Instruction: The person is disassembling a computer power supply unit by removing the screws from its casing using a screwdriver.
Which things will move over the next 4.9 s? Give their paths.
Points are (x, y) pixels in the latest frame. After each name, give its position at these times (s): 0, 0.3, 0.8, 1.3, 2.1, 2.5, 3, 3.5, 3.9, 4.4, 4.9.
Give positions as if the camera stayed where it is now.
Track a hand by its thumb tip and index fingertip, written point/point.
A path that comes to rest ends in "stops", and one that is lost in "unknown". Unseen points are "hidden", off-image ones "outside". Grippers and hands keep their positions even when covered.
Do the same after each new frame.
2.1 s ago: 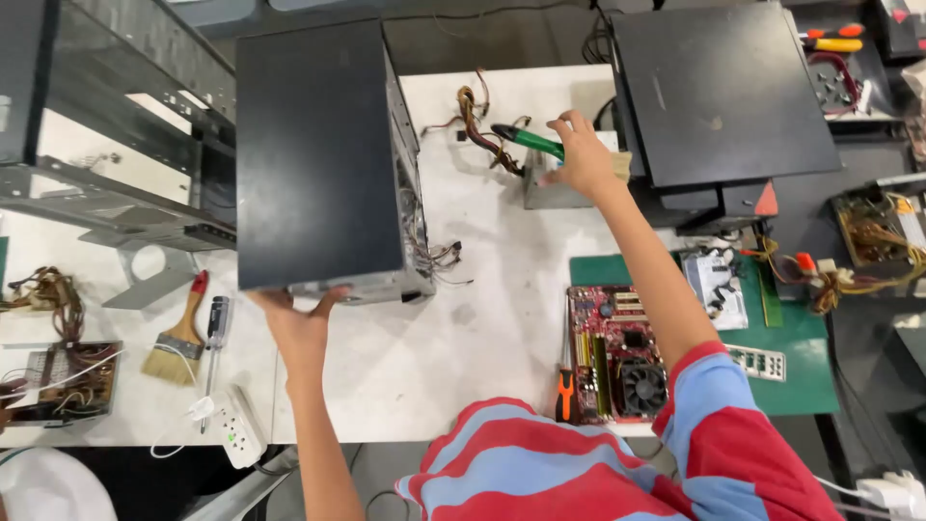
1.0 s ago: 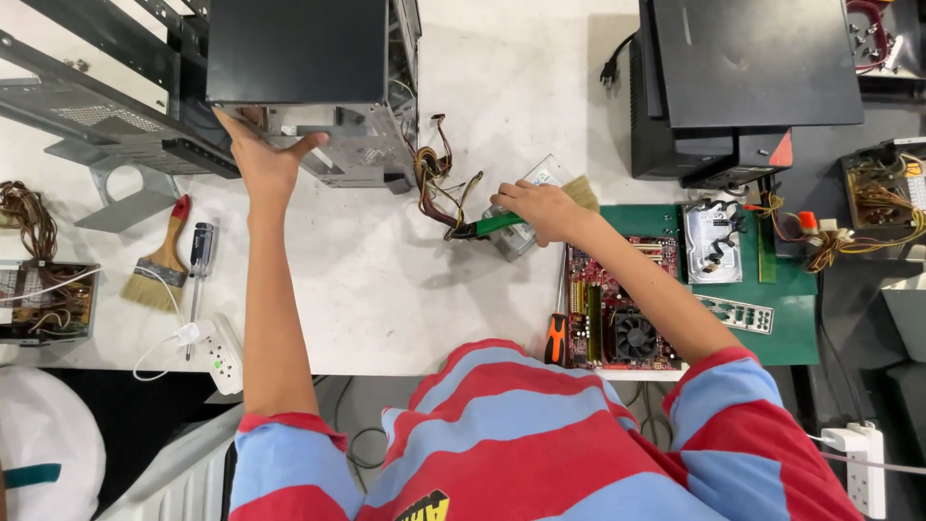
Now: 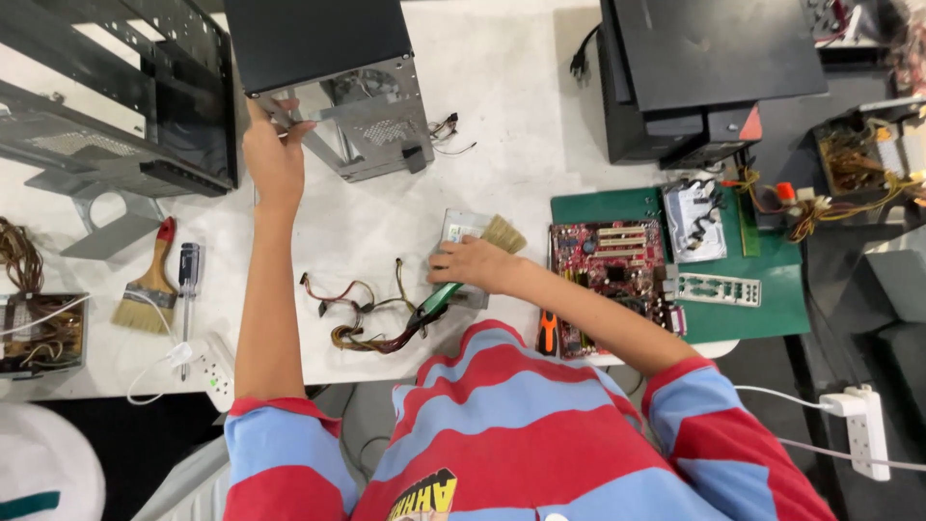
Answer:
black computer case: (333, 81) (306, 113) (358, 206) stops
grey power supply unit with cables: (466, 258) (483, 257) (480, 263) (469, 269) (464, 272) (493, 283) (483, 308) (473, 306) stops
green-handled paintbrush: (462, 276) (488, 285) (631, 270) (526, 300) stops
orange and black screwdriver: (548, 318) (548, 318) (548, 318) (548, 318) (555, 297) (558, 306) (568, 313) (522, 303) (539, 306) (564, 290) (626, 312)
left hand: (303, 118)/(264, 81) (282, 160)/(242, 137) (521, 258)/(451, 234) (469, 268)/(406, 225) (461, 270)/(406, 226) (491, 319)/(472, 243) (502, 343)/(521, 329) (494, 341)/(508, 323) (496, 337)/(512, 322) (477, 279)/(452, 245) (479, 275)/(449, 269)
right hand: (474, 272)/(431, 279) (505, 276)/(462, 289) (594, 283)/(648, 233) (510, 322)/(523, 285) (533, 323)/(545, 296) (544, 334)/(560, 304) (567, 319)/(559, 318) (517, 316)/(520, 313) (532, 318)/(538, 314) (551, 304)/(558, 293) (635, 305)/(664, 300)

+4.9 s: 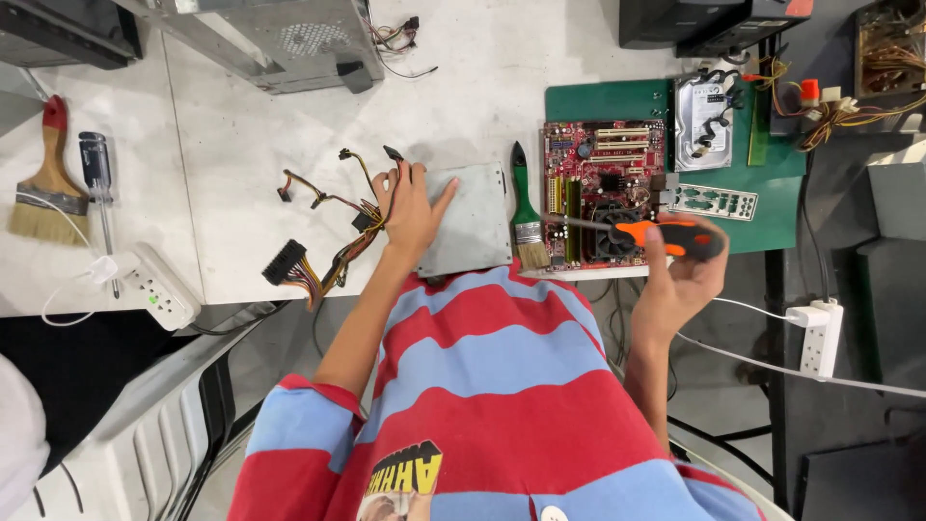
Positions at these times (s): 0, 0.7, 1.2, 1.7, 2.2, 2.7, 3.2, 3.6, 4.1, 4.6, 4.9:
grey power supply unit with cables: (459, 219) (453, 223) (455, 221) (453, 221) (453, 223) (454, 221) (458, 222) (478, 223) stops
orange and black screwdriver: (637, 233) (585, 152) (572, 174) (571, 176) (588, 192) (570, 181) (523, 159) (528, 159) (533, 154) (541, 152) (543, 150)
left hand: (460, 184)/(424, 176) (439, 173)/(423, 180) (440, 172)/(425, 178) (440, 172)/(424, 178) (442, 174)/(424, 180) (442, 174)/(425, 178) (461, 185)/(459, 155) (498, 182)/(532, 152) (518, 166)/(521, 181) (531, 166)/(537, 155) (538, 172)/(514, 163)
right hand: (646, 225)/(681, 220) (631, 117)/(591, 142) (607, 147)/(570, 169) (641, 150)/(599, 165) (662, 182)/(612, 190) (608, 168)/(574, 178) (555, 160)/(512, 147) (506, 175)/(490, 138) (591, 177)/(548, 188) (595, 149)/(570, 176) (522, 153)/(543, 102)

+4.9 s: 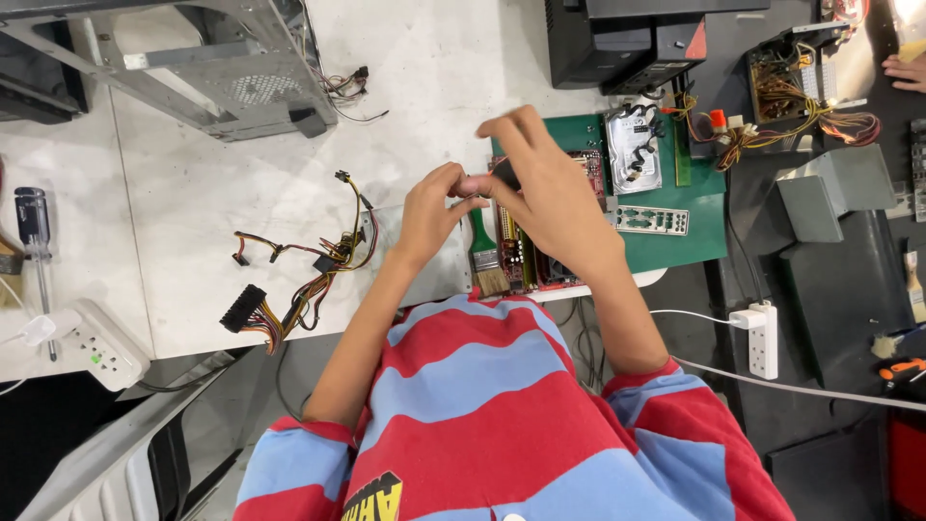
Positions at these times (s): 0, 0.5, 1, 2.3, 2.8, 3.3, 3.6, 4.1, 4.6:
orange and black screwdriver: (483, 181) (480, 188) (487, 177) (485, 174) (501, 161) (501, 174) (502, 173) (487, 176) (480, 187)
left hand: (485, 201)/(463, 194) (472, 202)/(469, 195) (483, 200)/(470, 193) (460, 208)/(458, 204) (436, 201)/(452, 195) (442, 203)/(455, 200) (443, 203)/(453, 199) (442, 203)/(454, 199) (467, 204)/(468, 202)
right hand: (462, 184)/(476, 138) (464, 216)/(460, 156) (498, 182)/(480, 146) (483, 171)/(489, 143) (510, 152)/(536, 126) (506, 163)/(528, 138) (509, 163)/(529, 136) (492, 174)/(502, 150) (470, 226)/(454, 169)

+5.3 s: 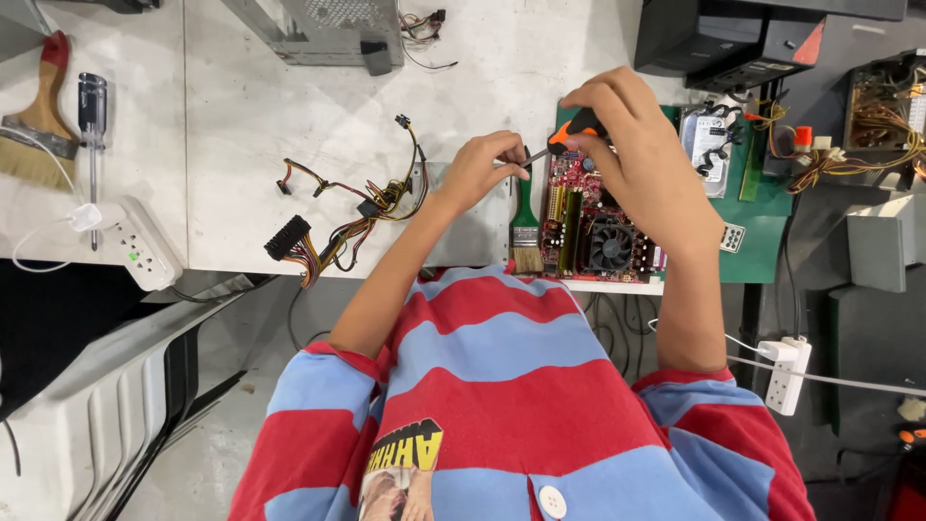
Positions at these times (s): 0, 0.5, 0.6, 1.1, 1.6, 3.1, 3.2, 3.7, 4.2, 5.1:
orange and black screwdriver: (561, 140) (560, 139) (559, 140) (550, 147) (558, 153) (553, 153) (547, 163) (563, 144) (552, 139) (555, 139)
left hand: (530, 176)/(522, 169) (532, 175)/(520, 166) (532, 175)/(520, 166) (520, 176)/(520, 177) (512, 182)/(507, 175) (504, 186)/(516, 173) (507, 178)/(517, 175) (535, 193)/(537, 151) (553, 167)/(535, 149) (555, 169)/(547, 148)
right hand: (576, 129)/(564, 111) (590, 134)/(562, 110) (590, 132)/(565, 111) (573, 149)/(547, 128) (564, 159)/(569, 120) (621, 167)/(562, 147) (621, 185)/(556, 171) (580, 132)/(566, 108) (560, 130)/(566, 95) (598, 134)/(564, 105)

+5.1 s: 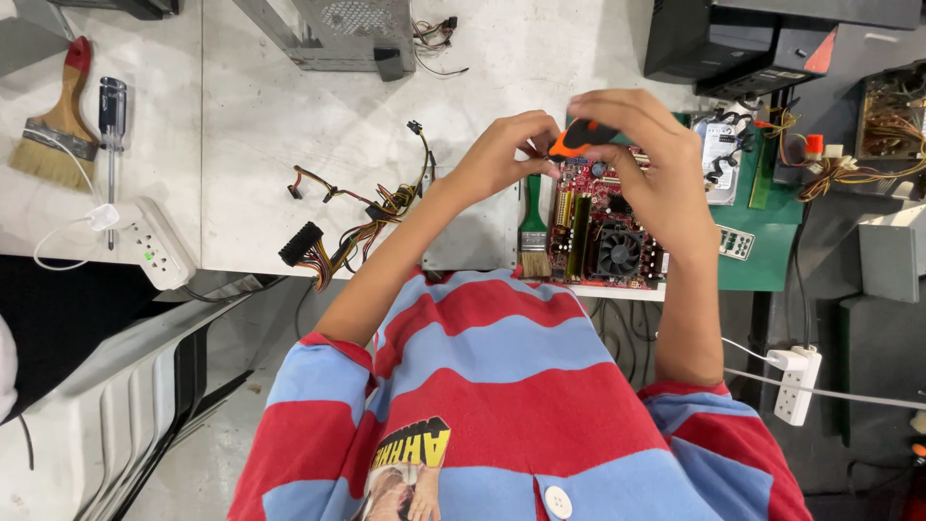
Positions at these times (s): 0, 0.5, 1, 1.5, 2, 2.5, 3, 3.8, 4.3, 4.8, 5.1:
orange and black screwdriver: (564, 146) (552, 145) (549, 136) (534, 131) (554, 136) (567, 135) (604, 170) (493, 160) (481, 173) stops
left hand: (564, 176)/(556, 155) (576, 181)/(562, 143) (588, 153)/(554, 125) (584, 141)/(542, 124) (599, 160)/(578, 133) (588, 163)/(579, 119) (453, 172)/(431, 143) (412, 177)/(407, 177) (418, 187)/(412, 175) stops
right hand: (608, 142)/(575, 114) (566, 143)/(555, 119) (560, 169)/(588, 103) (516, 175)/(514, 149) (518, 169)/(516, 143) (517, 169)/(546, 131) (587, 148)/(619, 131) (491, 141)/(506, 131) (462, 165)/(481, 150) stops

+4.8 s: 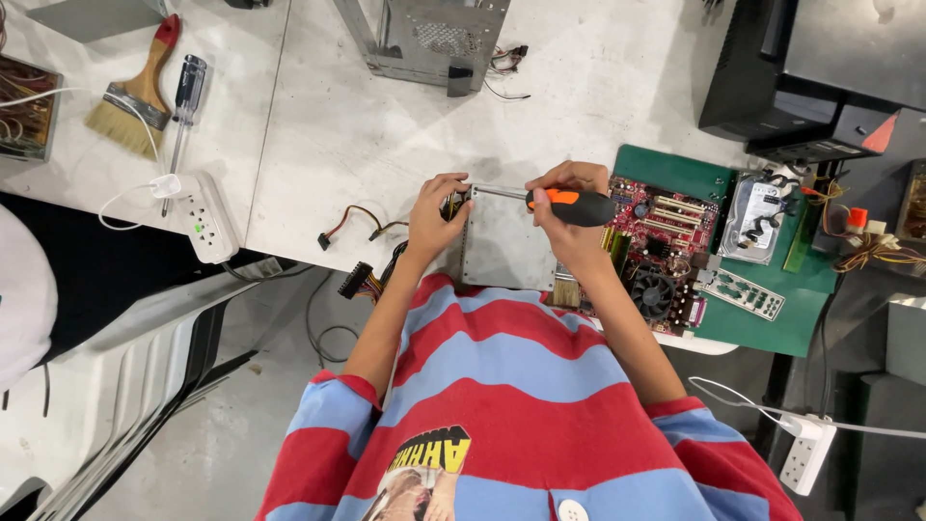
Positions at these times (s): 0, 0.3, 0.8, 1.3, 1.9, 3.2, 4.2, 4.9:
orange and black screwdriver: (550, 200) (545, 196) (534, 200) (544, 208) (550, 191) (545, 176) (497, 173) (522, 176)
left hand: (470, 200)/(470, 190) (470, 200)/(470, 191) (471, 200)/(470, 193) (470, 201)/(469, 192) (470, 201)/(469, 192) (471, 201)/(469, 191) (493, 188)/(492, 185) (509, 184)/(512, 183)
right hand: (538, 186)/(563, 178) (530, 185)/(555, 175) (516, 190)/(537, 182) (531, 194)/(557, 193) (549, 165)/(568, 171) (527, 152)/(546, 154) (482, 217)/(477, 141) (503, 174)/(520, 143)

